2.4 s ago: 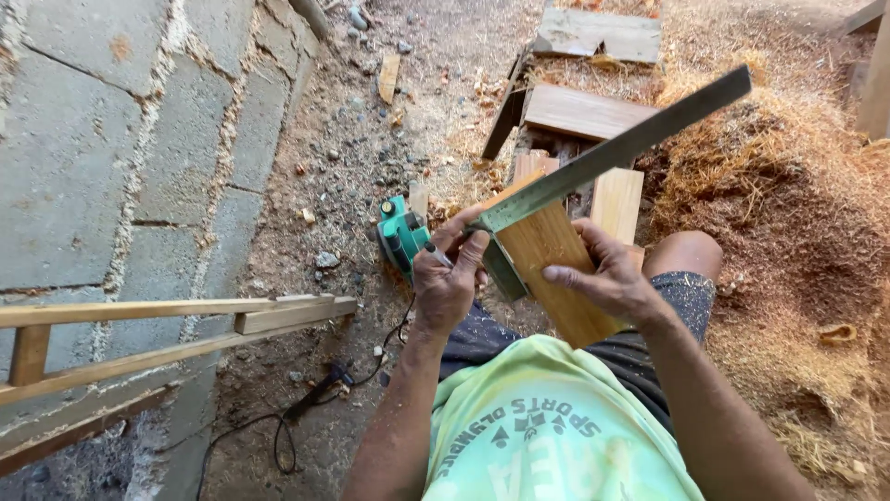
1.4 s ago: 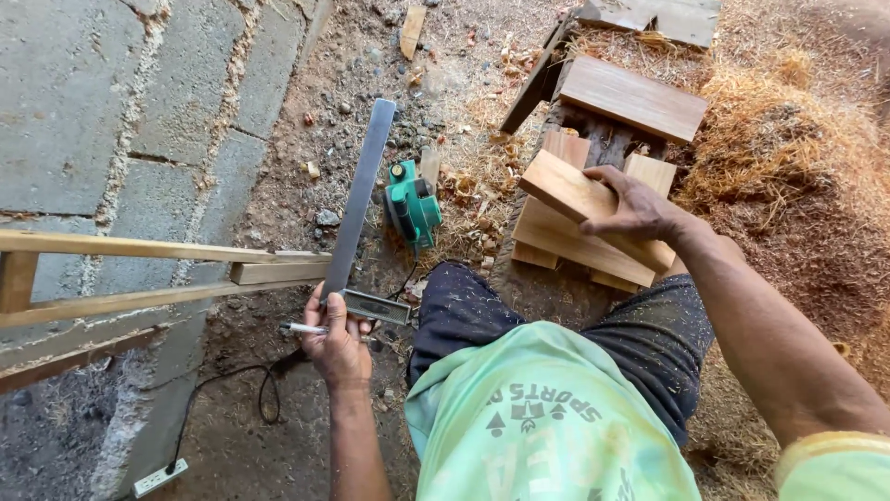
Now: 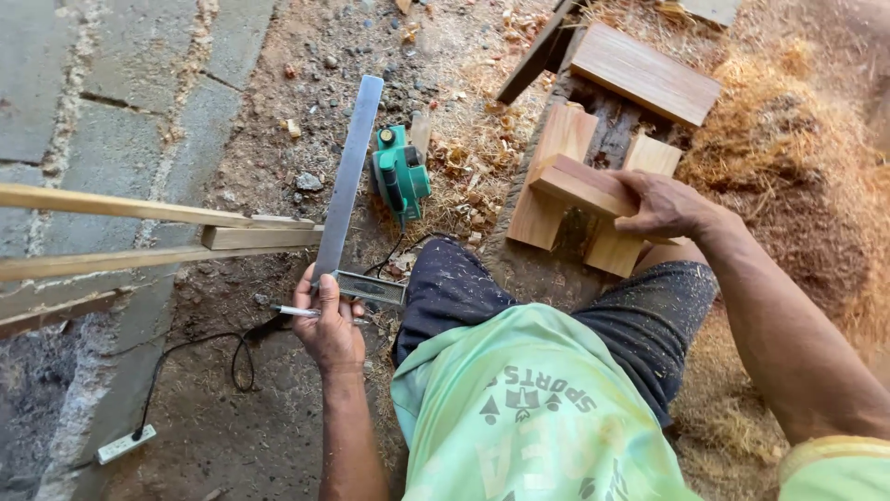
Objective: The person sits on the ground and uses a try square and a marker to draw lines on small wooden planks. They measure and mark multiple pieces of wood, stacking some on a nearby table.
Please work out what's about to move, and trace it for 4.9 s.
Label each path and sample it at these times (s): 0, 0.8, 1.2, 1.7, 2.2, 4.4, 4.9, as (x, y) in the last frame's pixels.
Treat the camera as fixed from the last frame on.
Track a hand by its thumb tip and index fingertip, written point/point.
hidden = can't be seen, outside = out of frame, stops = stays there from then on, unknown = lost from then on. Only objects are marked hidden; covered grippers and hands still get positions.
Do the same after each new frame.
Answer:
metal try square: (343, 202) (414, 141) (529, 126) (552, 111) (555, 110) hidden (307, 216)
white pen with black cap: (313, 315) (383, 262) (480, 207) (500, 201) (505, 200) hidden (315, 307)
short tan wooden plank: (645, 74) (645, 74) (645, 74) (645, 74) (645, 74) (646, 38) (728, 99)
left hand: (325, 279)/(320, 267) (419, 237)/(401, 212) (515, 203)/(496, 174) (533, 197)/(518, 169) (540, 198)/(519, 170) unknown
right hand: (616, 226)/(610, 171) (599, 218)/(616, 177) (592, 226)/(602, 170) (596, 225)/(603, 174) (601, 222)/(601, 174) (670, 65)/(688, 12) (754, 162)/(695, 130)

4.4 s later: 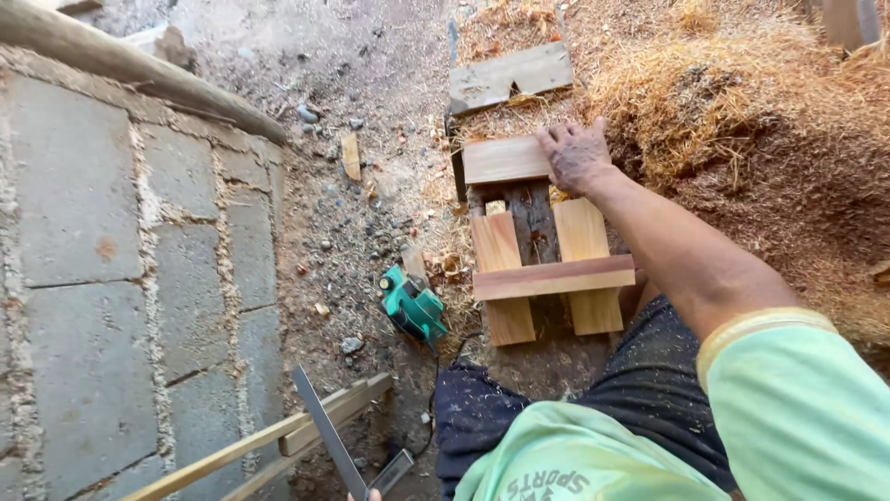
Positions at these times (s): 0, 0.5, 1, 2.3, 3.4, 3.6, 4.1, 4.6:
metal try square: hidden (328, 432) (314, 402) (362, 376) (468, 289) stops
white pen with black cap: hidden outside outside (384, 493) (458, 383) (460, 379) stops
short plank with reddish edge: (553, 271) (553, 271) (553, 271) (562, 309) stops
short pale wooden plank: (555, 287) (555, 287) (555, 287) (564, 325) stops
short tan wooden plank: (521, 159) (570, 231) (552, 370) (562, 355) (566, 344) stops
right hand: (553, 169)/(540, 127) (620, 279)/(576, 246) (590, 399)/(584, 366) (559, 368)/(529, 296) (588, 359)/(553, 348) stops

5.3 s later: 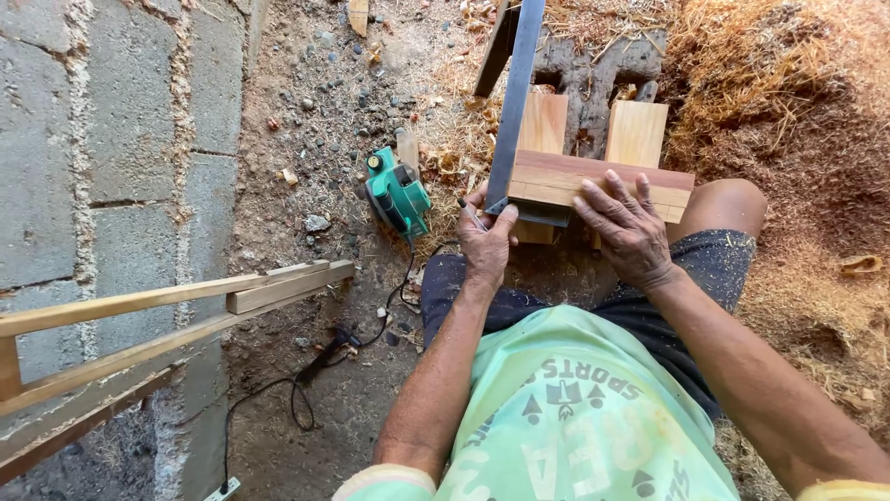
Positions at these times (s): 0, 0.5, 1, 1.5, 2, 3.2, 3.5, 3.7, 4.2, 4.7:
metal try square: (512, 111) (513, 111) (517, 113) (510, 114) (509, 120) (550, 117) (545, 123) (545, 126) (543, 121) (540, 130)
white pen with black cap: (474, 216) (474, 216) (476, 212) (470, 212) (475, 214) (500, 225) (515, 221) stops
left hand: (514, 208)/(491, 186) (514, 205)/(492, 182) (517, 206)/(493, 182) (513, 203)/(487, 182) (514, 207)/(489, 184) (536, 218)/(514, 207) (552, 211)/(534, 207) (552, 209)/(543, 210) stops
right hand: (599, 226)/(575, 200) (648, 206)/(706, 172) (641, 209)/(709, 178) (554, 203)/(583, 150) (552, 209)/(580, 155) (557, 256)/(582, 152) (568, 245)/(558, 185) (570, 238)/(553, 197) (565, 235)/(549, 199) (560, 234)/(548, 199)

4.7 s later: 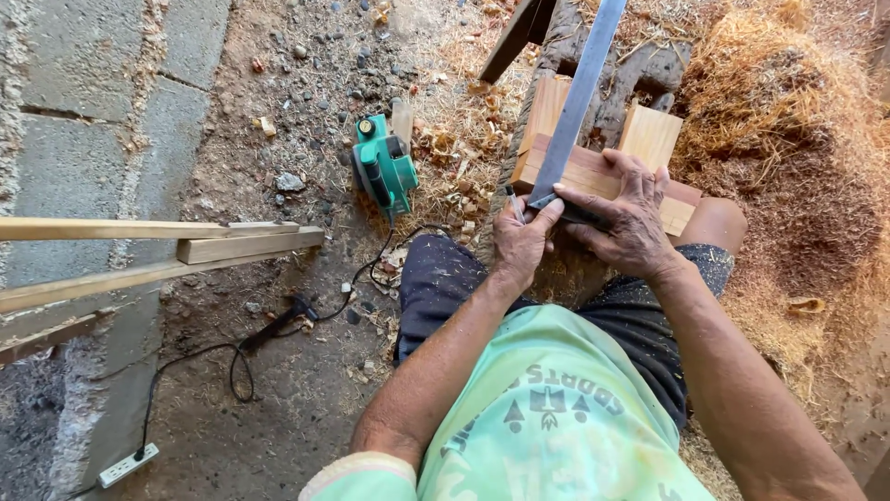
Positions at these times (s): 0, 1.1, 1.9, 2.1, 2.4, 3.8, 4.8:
white pen with black cap: (516, 207) (514, 209) (512, 206) (512, 207) (512, 206) (526, 177) (503, 169)
left hand: (557, 202)/(553, 200) (556, 203)/(552, 204) (556, 203)/(552, 203) (556, 204)/(552, 203) (556, 202)/(550, 201) (541, 168)/(543, 157) (523, 159)/(521, 157)

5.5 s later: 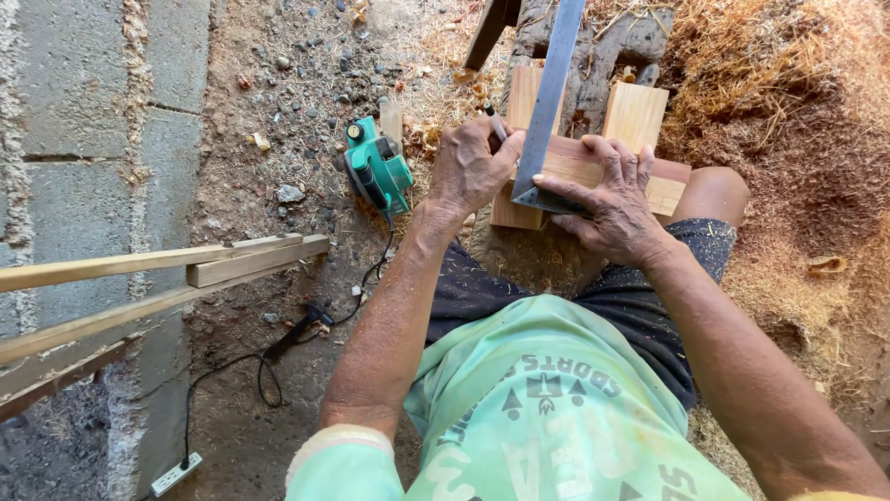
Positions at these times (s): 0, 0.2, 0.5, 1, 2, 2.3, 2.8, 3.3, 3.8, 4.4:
metal try square: (544, 111) (544, 113) (547, 109) (548, 107) (344, 132) (518, 176) (673, 170) (681, 122) stops
white pen with black cap: (498, 128) (516, 97) (501, 72) (485, 211) (354, 229) (500, 270) (634, 286) (676, 219) (669, 211) (672, 212)
left hand: (520, 134)/(510, 145) (526, 116)/(520, 122) (521, 67)/(519, 80) (507, 197)/(509, 209) (379, 200)/(370, 193) (550, 259)/(526, 222) (638, 282)/(650, 255) (631, 218)/(639, 212) (600, 211)/(656, 180) (598, 213)/(656, 181)
right hand: (557, 225)/(540, 185) (557, 226)/(539, 184) (558, 225)/(540, 185) (559, 222)/(543, 182) (574, 247)/(600, 165) (535, 315)/(545, 269) (624, 295)/(628, 284) (661, 219)/(649, 217) (648, 207)/(635, 197) (651, 205)/(638, 198)

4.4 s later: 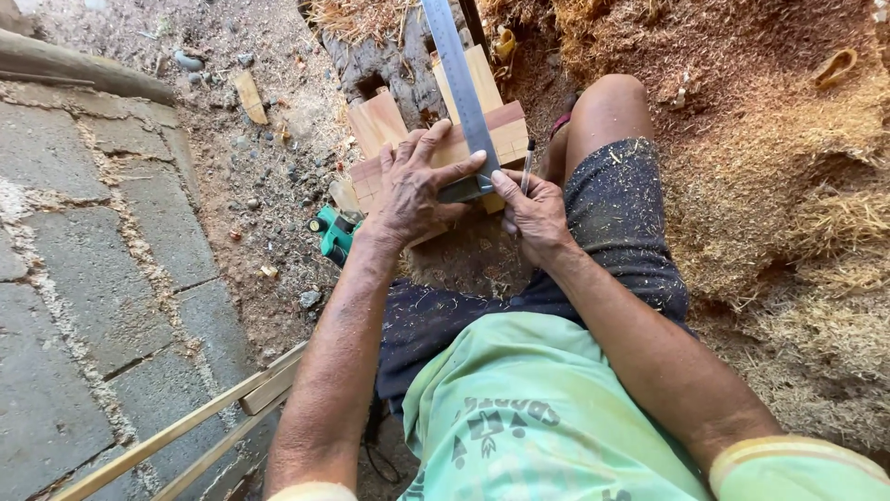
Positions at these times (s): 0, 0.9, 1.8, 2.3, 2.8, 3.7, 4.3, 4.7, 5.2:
white pen with black cap: (527, 167) (528, 163) (527, 164) (527, 165) (528, 165) (547, 158) (534, 101) (532, 102) (503, 51)
right hand: (500, 177)/(491, 176) (501, 175)/(493, 175) (501, 174)/(492, 175) (502, 175)/(492, 175) (501, 175)/(493, 175) (527, 170)/(518, 182) (517, 95)/(513, 119) (517, 96)/(515, 120) (481, 61)/(487, 79)

